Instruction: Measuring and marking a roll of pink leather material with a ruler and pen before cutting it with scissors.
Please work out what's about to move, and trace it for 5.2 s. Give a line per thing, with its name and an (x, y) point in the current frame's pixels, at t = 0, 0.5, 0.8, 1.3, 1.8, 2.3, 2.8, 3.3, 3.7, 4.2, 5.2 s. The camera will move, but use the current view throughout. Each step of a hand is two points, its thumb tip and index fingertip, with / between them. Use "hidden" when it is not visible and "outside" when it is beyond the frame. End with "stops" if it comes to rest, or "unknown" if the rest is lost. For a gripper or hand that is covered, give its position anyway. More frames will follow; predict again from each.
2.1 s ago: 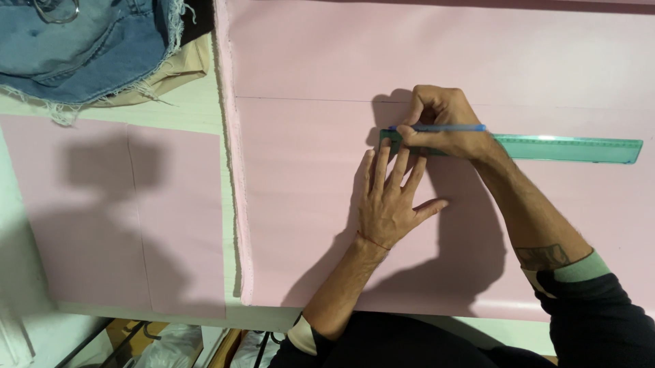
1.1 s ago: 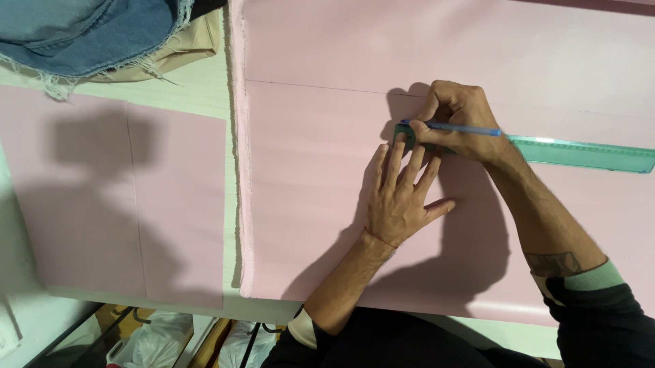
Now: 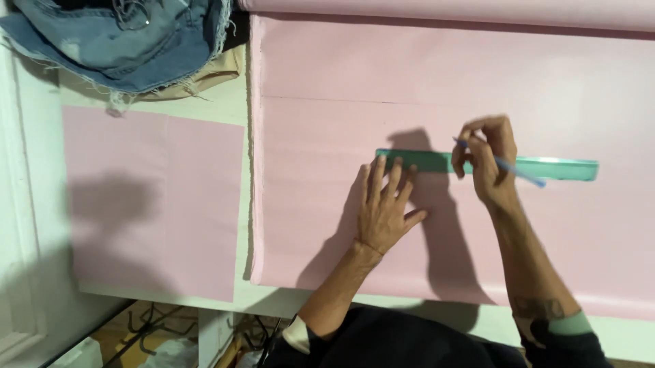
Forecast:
green transparent ruler: (487, 166) (471, 197) (484, 201) (481, 184) (495, 174) (486, 167) (489, 170) (487, 168) (485, 167) (474, 174) (540, 192)
blue ballpoint pen: (499, 163) (506, 251) (496, 293) (502, 335) (548, 255) (611, 227) (625, 219) (622, 220) (622, 218) (638, 230) (469, 169)
left hand: (429, 214)/(412, 169) (426, 251)/(401, 208) (434, 246)/(414, 205) (429, 227)/(411, 185) (441, 213)/(428, 173) (437, 197)/(417, 168) (425, 194)/(413, 177) (418, 191)/(410, 172) (417, 190)/(409, 169) (416, 193)/(403, 172) (454, 228)/(452, 194)
right hand: (474, 135)/(474, 129) (492, 223)/(487, 216) (485, 258)/(488, 252) (501, 298)/(506, 290) (543, 224)/(558, 213) (606, 199)/(614, 185) (591, 200)/(605, 181) (588, 200)/(601, 183) (587, 199)/(598, 181) (608, 194)/(611, 180) (439, 175)/(454, 172)

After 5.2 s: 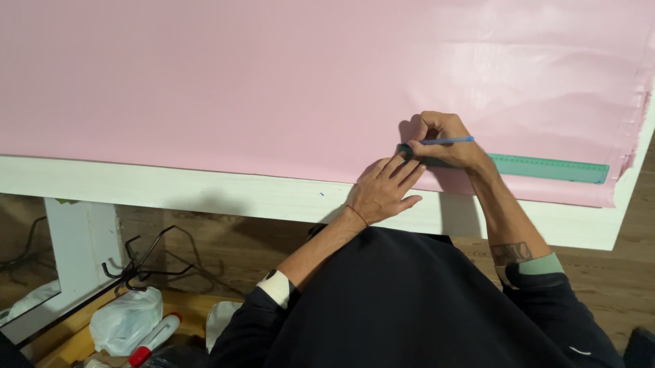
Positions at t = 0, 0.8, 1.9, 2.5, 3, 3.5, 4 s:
blue ballpoint pen: (439, 141) (438, 136) (473, 110) (463, 114) (446, 123) (430, 134) (433, 133)
right hand: (410, 146)/(425, 143) (409, 137)/(424, 137) (440, 101)/(457, 109) (428, 112)/(446, 113) (414, 123)/(428, 123) (402, 136)/(417, 135) (403, 133)/(417, 132)

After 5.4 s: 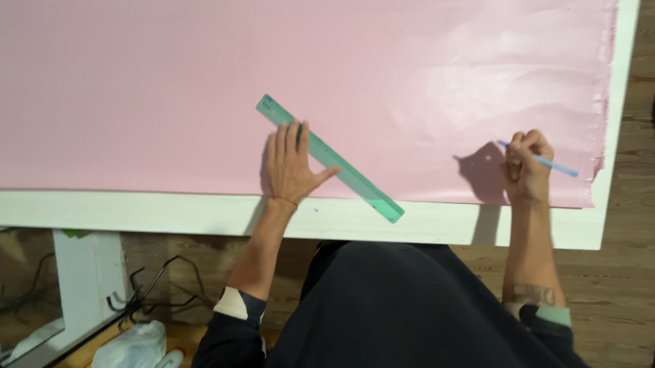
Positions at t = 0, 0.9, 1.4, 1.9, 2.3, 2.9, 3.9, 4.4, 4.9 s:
green transparent ruler: (330, 158) (362, 114) stops
blue ballpoint pen: (537, 158) (525, 190) (513, 184) (508, 178) (497, 155) (411, 48) (393, 192) (399, 205) (391, 227)
left hand: (338, 167)/(300, 118) (360, 165)/(366, 92) (359, 168)/(367, 93) (359, 167)/(367, 93) (361, 165)/(368, 91) (363, 166)/(370, 94) (364, 158)/(370, 85) (363, 161)/(369, 89) (363, 163)/(369, 90)
right hand: (511, 141)/(523, 153) (500, 170)/(511, 183) (487, 166)/(498, 176) (482, 162)/(493, 170) (469, 141)/(480, 150) (398, 36)/(404, 38) (381, 180)/(392, 184) (381, 204)/(395, 203) (379, 224)/(388, 218)

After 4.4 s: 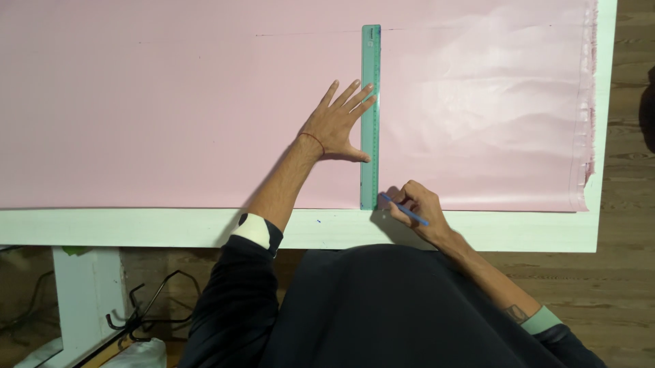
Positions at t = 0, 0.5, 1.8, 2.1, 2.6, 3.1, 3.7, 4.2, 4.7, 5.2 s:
green transparent ruler: (369, 118) (369, 119) (308, 169) (310, 169) (309, 171) (314, 170) (401, 149) (422, 125) (422, 119) (417, 116)
blue ballpoint pen: (404, 210) (397, 231) (410, 203) (412, 200) (412, 202) (417, 202) (365, 128) (365, 113) (365, 109) (381, 82)
left hand: (369, 167)/(373, 98) (368, 169)/(373, 99) (298, 177)/(261, 161) (300, 178)/(262, 163) (299, 178)/(262, 163) (298, 183)/(264, 164) (358, 190)/(337, 156) (375, 176)/(364, 143) (375, 172)/(364, 138) (374, 167)/(361, 129)
right hand: (386, 208)/(401, 208) (385, 229)/(394, 223) (398, 199)/(387, 181) (393, 197)/(388, 178) (393, 199)/(387, 180) (398, 198)/(393, 179) (347, 131)/(349, 128) (343, 119)/(356, 115) (343, 114)/(356, 110) (355, 85)/(369, 84)

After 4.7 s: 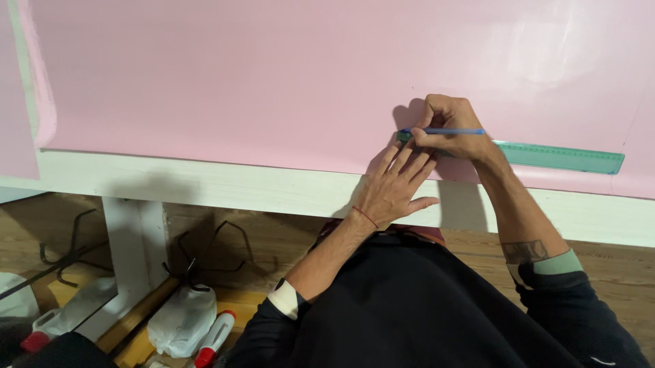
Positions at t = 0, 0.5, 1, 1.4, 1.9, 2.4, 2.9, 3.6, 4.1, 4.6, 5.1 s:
green transparent ruler: (510, 153) (506, 152) (509, 150) (508, 150) (507, 150) (508, 149) (506, 149) (340, 151) (391, 102) (400, 99) (401, 100)
blue ballpoint pen: (442, 131) (471, 104) (479, 101) (474, 105) (444, 128) (441, 129) (440, 128) (540, 153) (550, 207) stops
left hand: (439, 204)/(431, 160) (440, 199)/(432, 153) (442, 197)/(432, 152) (442, 198)/(432, 153) (441, 197)/(426, 157) (442, 196)/(427, 157) (442, 196)/(427, 156) (357, 167)/(328, 107) (399, 146)/(399, 64) (390, 168)/(402, 75) (392, 166)/(403, 76)
right hand: (413, 132)/(429, 130) (436, 102)/(454, 104) (443, 98)/(463, 100) (438, 104)/(456, 104) (412, 131)/(427, 130) (411, 129)/(426, 128) (411, 128)/(426, 127) (514, 137)/(526, 151) (530, 188)/(536, 201) (524, 191)/(533, 199) (523, 190)/(532, 199)

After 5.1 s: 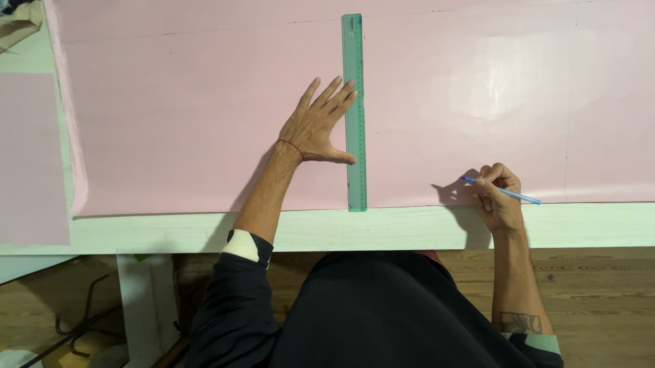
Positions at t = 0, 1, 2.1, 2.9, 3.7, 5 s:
green transparent ruler: (355, 112) (356, 109) (357, 107) (352, 109) (355, 107) (286, 181)
blue ballpoint pen: (500, 190) (500, 190) (502, 187) (383, 36) (387, 210) (390, 208)
left hand: (357, 170)/(354, 93) (357, 168)/(354, 90) (359, 166)/(354, 88) (355, 164)/(350, 89) (356, 164)/(354, 89) (273, 188)/(234, 175)
right hand: (478, 179)/(489, 185) (477, 178)/(488, 184) (476, 175)/(488, 181) (375, 26)/(379, 29) (375, 198)/(383, 201) (378, 210)/(368, 192)

